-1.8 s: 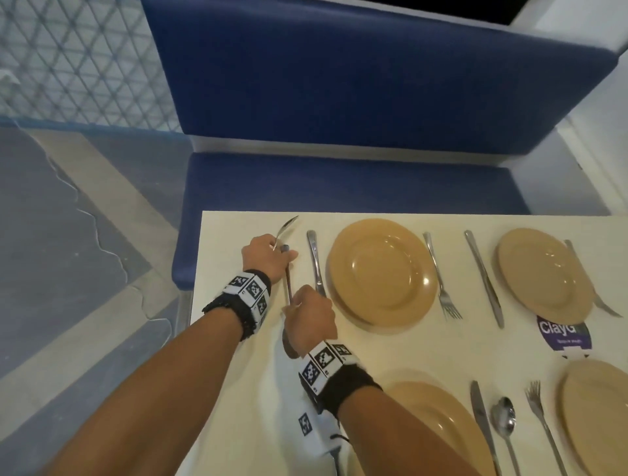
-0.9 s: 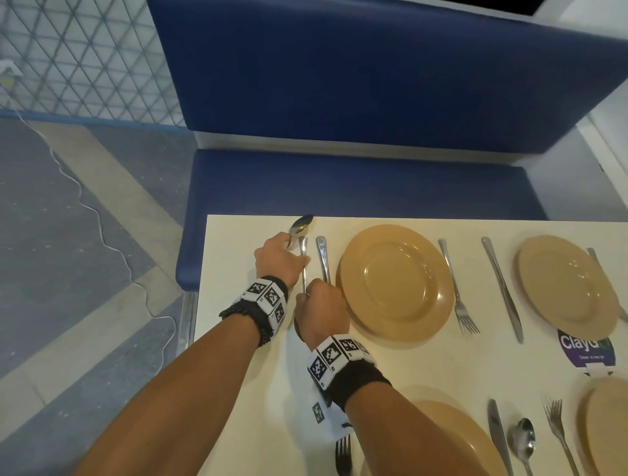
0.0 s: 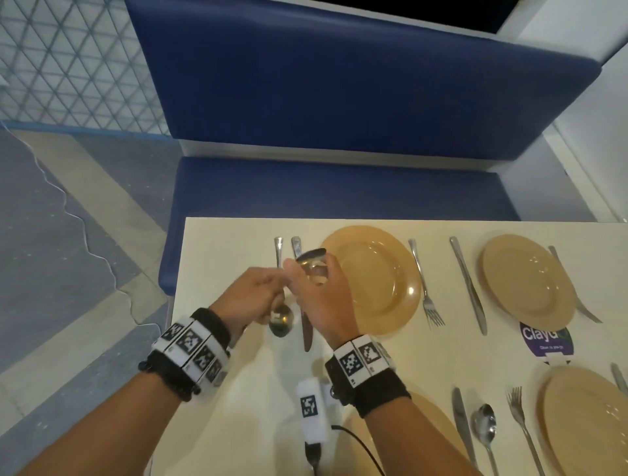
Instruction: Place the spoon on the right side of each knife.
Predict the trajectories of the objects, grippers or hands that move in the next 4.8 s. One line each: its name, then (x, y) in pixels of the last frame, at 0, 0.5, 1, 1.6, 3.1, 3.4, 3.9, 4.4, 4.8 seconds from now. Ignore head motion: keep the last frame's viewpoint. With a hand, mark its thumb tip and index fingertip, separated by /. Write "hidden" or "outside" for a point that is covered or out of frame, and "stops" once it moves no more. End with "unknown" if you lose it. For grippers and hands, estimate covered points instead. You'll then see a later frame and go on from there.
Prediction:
metal spoon: (292, 269) (472, 327) (487, 297) (462, 283) (455, 288) stops
left hand: (288, 268)/(299, 295) (403, 297)/(385, 328) (473, 266)/(454, 250) (455, 261)/(440, 247) (455, 264)/(435, 247) (460, 268)/(436, 248) (457, 263)/(432, 245) (455, 269)/(430, 250) (455, 271)/(430, 252)
right hand: (289, 259)/(301, 261) (557, 325)/(506, 325) (492, 319)/(490, 316) (464, 303)/(462, 297) (479, 304)/(483, 307) (486, 311)/(483, 309) (480, 321)/(483, 311) (475, 317)/(479, 313) (476, 317)/(478, 315)

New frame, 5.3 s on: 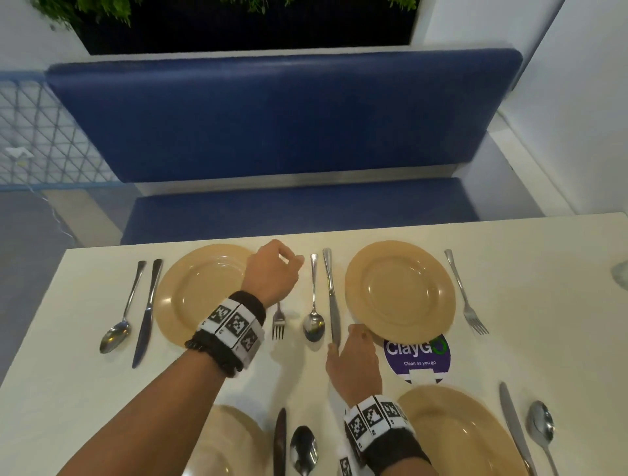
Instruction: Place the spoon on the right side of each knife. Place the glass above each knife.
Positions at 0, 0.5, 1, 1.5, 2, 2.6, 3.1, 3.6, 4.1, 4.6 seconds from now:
clear drinking glass: hidden hidden outside outside outside outside (350, 377) (337, 368) (358, 350) (364, 342)
clear drinking glass: hidden hidden outside outside outside outside (512, 350) (509, 371) stops
left hand: (302, 252)/(294, 254) outside (558, 427)/(527, 432) outside outside outside (408, 410)/(345, 355) (387, 395)/(332, 349) (399, 372)/(360, 334) (399, 360)/(356, 322)
right hand: (335, 339)/(348, 326) outside outside outside outside outside (507, 352)/(525, 324) (488, 380)/(513, 344) (488, 396)/(512, 350) (486, 398)/(513, 349)

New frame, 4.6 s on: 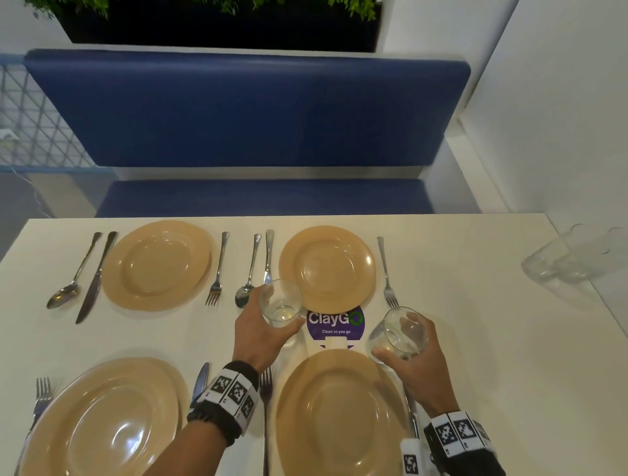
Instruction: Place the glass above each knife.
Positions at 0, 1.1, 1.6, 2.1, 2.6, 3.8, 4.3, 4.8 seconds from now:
left hand: (304, 319)/(273, 288) (296, 322)/(269, 289) (277, 334)/(246, 280) (384, 271)/(354, 307) (593, 334)/(569, 331) unknown
right hand: (373, 354)/(403, 315) (377, 356)/(403, 319) (389, 366)/(413, 321) (512, 362)/(508, 365) (602, 279)/outside unknown

